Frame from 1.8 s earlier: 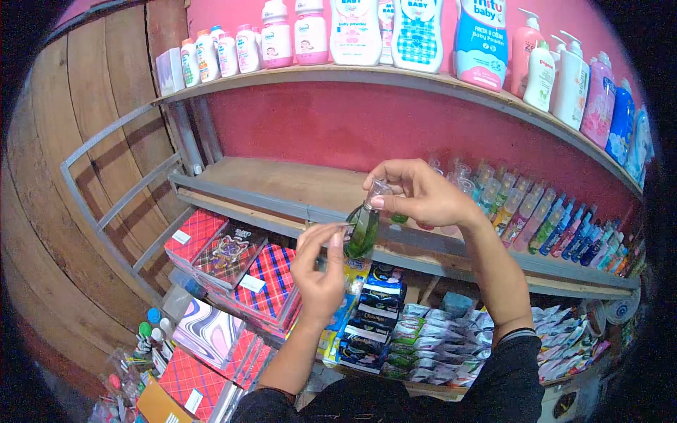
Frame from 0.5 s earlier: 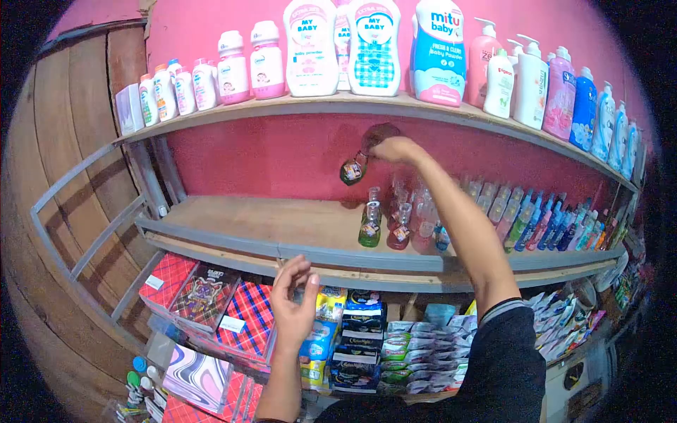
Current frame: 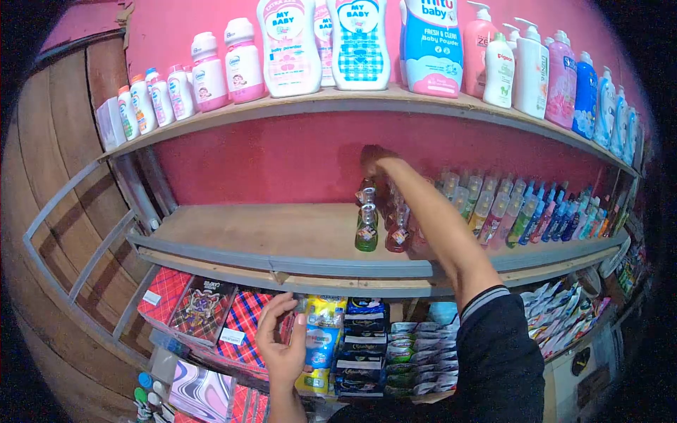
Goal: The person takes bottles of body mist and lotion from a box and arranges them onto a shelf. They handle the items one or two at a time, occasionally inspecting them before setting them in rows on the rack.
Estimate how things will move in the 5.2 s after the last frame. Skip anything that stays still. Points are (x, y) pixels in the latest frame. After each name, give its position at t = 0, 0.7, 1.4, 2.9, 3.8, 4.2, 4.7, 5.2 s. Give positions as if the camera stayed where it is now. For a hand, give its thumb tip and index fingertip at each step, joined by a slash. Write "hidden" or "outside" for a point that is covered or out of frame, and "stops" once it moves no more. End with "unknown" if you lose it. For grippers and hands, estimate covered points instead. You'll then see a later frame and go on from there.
green body mist bottle: (366, 188) (362, 195) (384, 193) hidden hidden hidden hidden hidden
left hand: (301, 317)/(294, 304) (306, 322)/(299, 309) (314, 365)/(305, 357) outside unknown
right hand: (369, 174)/(370, 165) (364, 182)/(364, 181) (374, 164)/(376, 149) outside unknown

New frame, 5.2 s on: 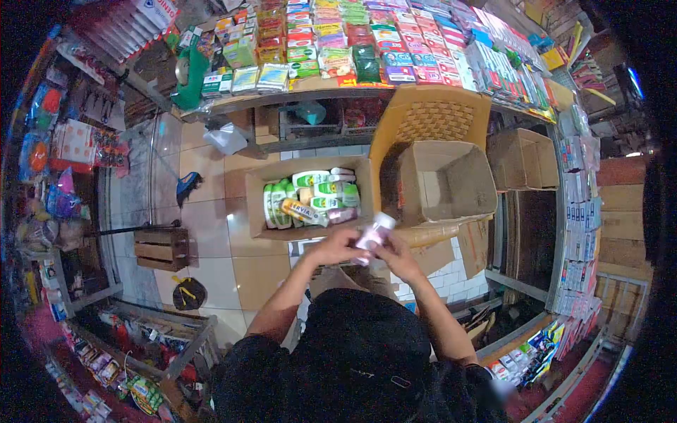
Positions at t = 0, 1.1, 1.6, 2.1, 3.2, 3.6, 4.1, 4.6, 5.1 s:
purple lotion bottle with white cap: (372, 239) (399, 268) (402, 268) (400, 265) (465, 268) (510, 297) (531, 332) (554, 349) (587, 374)
purple lotion bottle with white cap: (342, 216) (349, 209) (347, 210) (329, 213) (458, 262) (513, 289) (541, 323) (561, 312) (582, 319)
white and yellow lotion bottle: (303, 211) hidden hidden (319, 208) (408, 254) (510, 294) (539, 320) (563, 303) (584, 308)
left hand: (364, 254)/(361, 245) (343, 222)/(336, 208) (335, 216)/(335, 210) (323, 218)/(314, 202) (418, 256)/(415, 253) (506, 301)/(507, 293) (536, 322)/(535, 321) (561, 303)/(557, 306) (581, 310)/(579, 313)
right hand: (375, 245)/(376, 234) (397, 269)/(399, 262) (401, 268)/(401, 263) (398, 265)/(397, 260) (466, 270)/(463, 257) (513, 300)/(510, 287) (535, 332)/(534, 325) (557, 349)/(555, 353) (588, 376)/(587, 383)

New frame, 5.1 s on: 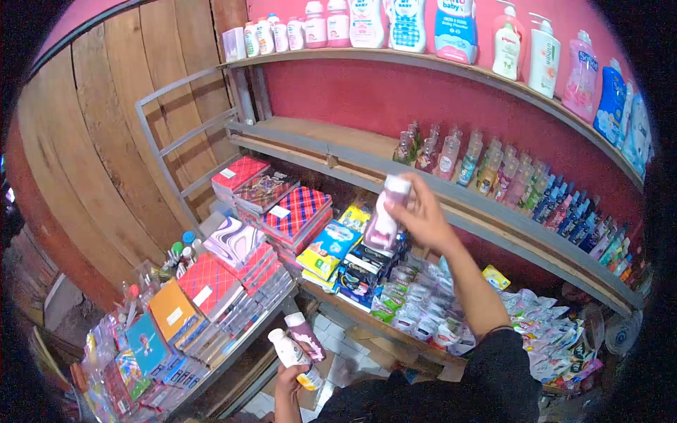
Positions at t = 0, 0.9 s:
purple lotion bottle with white cap: (387, 214) (371, 135)
purple lotion bottle with white cap: (305, 336) (287, 237)
white and yellow lotion bottle: (294, 361) (273, 255)
left hand: (305, 370)/(304, 350) (278, 266)/(282, 253)
right hand: (389, 205)/(396, 180) (371, 131)/(379, 120)

